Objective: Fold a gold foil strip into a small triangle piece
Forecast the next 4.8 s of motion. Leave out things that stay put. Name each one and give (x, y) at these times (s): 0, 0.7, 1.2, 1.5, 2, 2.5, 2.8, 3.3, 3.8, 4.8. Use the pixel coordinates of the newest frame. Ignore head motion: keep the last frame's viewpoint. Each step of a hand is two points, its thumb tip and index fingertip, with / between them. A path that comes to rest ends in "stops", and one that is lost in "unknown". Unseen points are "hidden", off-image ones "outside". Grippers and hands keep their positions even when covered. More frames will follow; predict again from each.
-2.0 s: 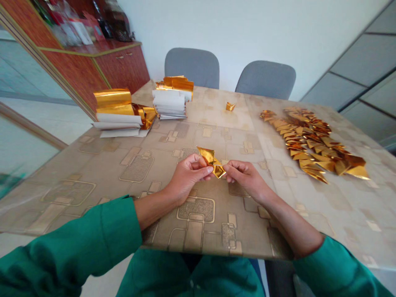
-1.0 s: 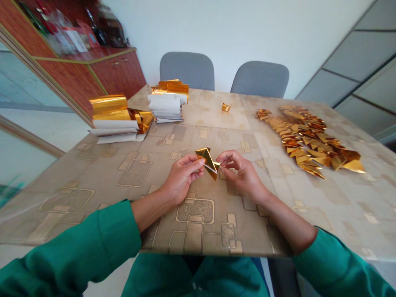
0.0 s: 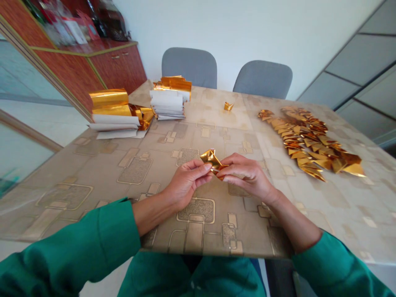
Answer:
left hand: (213, 166)/(206, 169) (217, 167)/(216, 172) (220, 173)/(217, 174) (218, 170)/(217, 172) (219, 171)/(216, 173) (219, 172)/(216, 171) (220, 173)/(215, 173) (217, 169)/(212, 167) (218, 171)/(213, 170) (220, 173)/(215, 174)
right hand: (222, 180)/(216, 177) (222, 173)/(226, 175) (222, 173)/(225, 176) (223, 171)/(226, 176) (220, 175)/(223, 178) (221, 170)/(224, 172) (218, 172)/(223, 174) (220, 172)/(224, 166) (221, 171)/(230, 172) (219, 170)/(226, 175)

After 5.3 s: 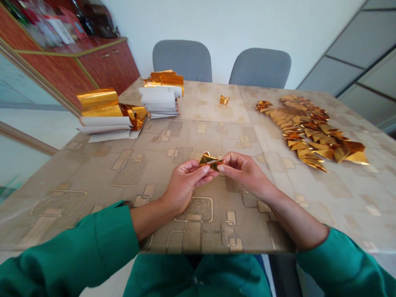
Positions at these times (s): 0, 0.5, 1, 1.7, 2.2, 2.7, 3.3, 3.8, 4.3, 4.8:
folded gold foil piece: (211, 162) (212, 162) (212, 163) (210, 164) (210, 161) (212, 163) (214, 164) (215, 163) (218, 172) (216, 168)

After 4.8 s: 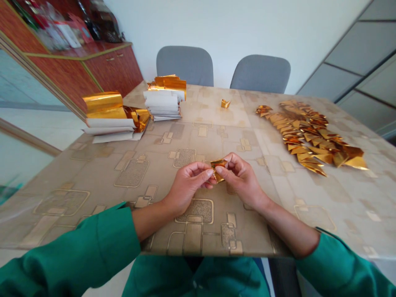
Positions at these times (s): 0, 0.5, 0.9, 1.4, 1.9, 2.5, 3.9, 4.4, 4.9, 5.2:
folded gold foil piece: (218, 170) (219, 170) (219, 168) (216, 167) (219, 173) (214, 174) (218, 180) (215, 177) (217, 177) (215, 173)
right hand: (218, 168)/(223, 172) (218, 168)/(224, 173) (218, 167)/(223, 172) (220, 164)/(219, 172) (221, 170)/(218, 174) (220, 173)/(219, 171) (218, 177)/(217, 178) (222, 176)/(220, 175) (222, 175)/(219, 176) (222, 173)/(219, 175)

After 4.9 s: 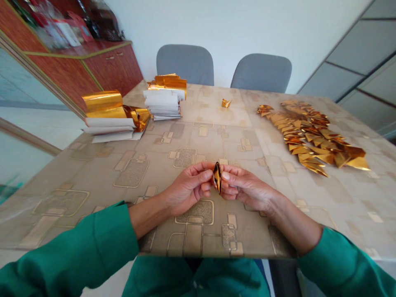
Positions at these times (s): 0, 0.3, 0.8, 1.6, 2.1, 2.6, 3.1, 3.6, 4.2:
right hand: (223, 175)/(220, 177) (223, 173)/(220, 176) (220, 172)/(219, 177) (219, 173)/(219, 181) (210, 174)/(216, 183) (214, 170)/(216, 183) (214, 179)/(216, 180) (223, 171)/(220, 168) (224, 172)/(221, 176)

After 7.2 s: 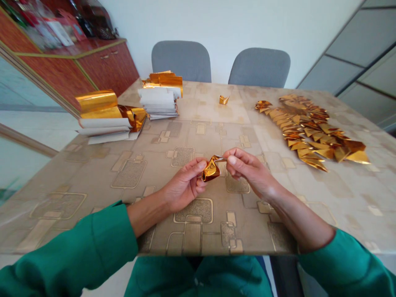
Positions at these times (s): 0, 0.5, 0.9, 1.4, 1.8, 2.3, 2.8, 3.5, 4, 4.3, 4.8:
folded gold foil piece: (211, 168) (214, 164) (213, 161) (213, 166) (213, 164) (215, 163) (213, 162) (209, 159) (209, 161) (207, 156) (212, 160)
left hand: (209, 165)/(209, 163) (211, 170)/(211, 159) (206, 163)/(210, 157) (208, 162)/(212, 160) (206, 161)/(210, 160) (208, 162)/(212, 160) (214, 170)/(209, 154) (210, 166)/(205, 155) (213, 167)/(207, 157) (207, 162)/(201, 152) (212, 169)/(208, 157)
right hand: (225, 160)/(225, 161) (223, 163)/(226, 168) (224, 168)/(223, 162) (219, 171)/(216, 162) (220, 168)/(223, 171) (220, 169)/(224, 173) (215, 169)/(221, 174) (215, 166)/(220, 168) (212, 167)/(217, 171) (222, 157)/(223, 157) (222, 163)/(213, 165)

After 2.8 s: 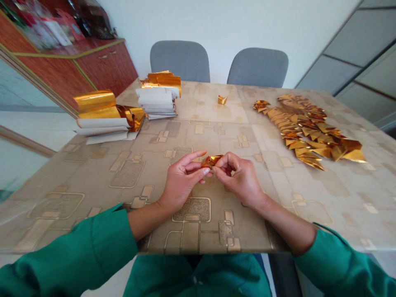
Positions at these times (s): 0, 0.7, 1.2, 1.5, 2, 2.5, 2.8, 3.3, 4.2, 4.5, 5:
folded gold foil piece: (211, 162) (207, 159) (207, 160) (205, 156) (209, 160) (214, 174) (214, 171) (212, 169) (209, 174) (211, 171) (208, 171)
left hand: (212, 169)/(207, 153) (208, 165)/(203, 154) (211, 166)/(205, 157) (205, 161)/(199, 152) (210, 168)/(205, 156) (211, 168)/(215, 167) (210, 168)/(210, 163) (208, 166)/(207, 163) (213, 168)/(209, 164) (210, 165)/(210, 162) (212, 170)/(210, 164)
right hand: (213, 168)/(219, 173) (213, 165)/(218, 167) (210, 166)/(215, 170) (220, 157)/(221, 157) (219, 163)/(211, 164) (224, 171)/(215, 175) (221, 163)/(216, 165) (217, 162)/(211, 164) (213, 165)/(212, 167) (214, 163)/(216, 165) (213, 165)/(215, 166)

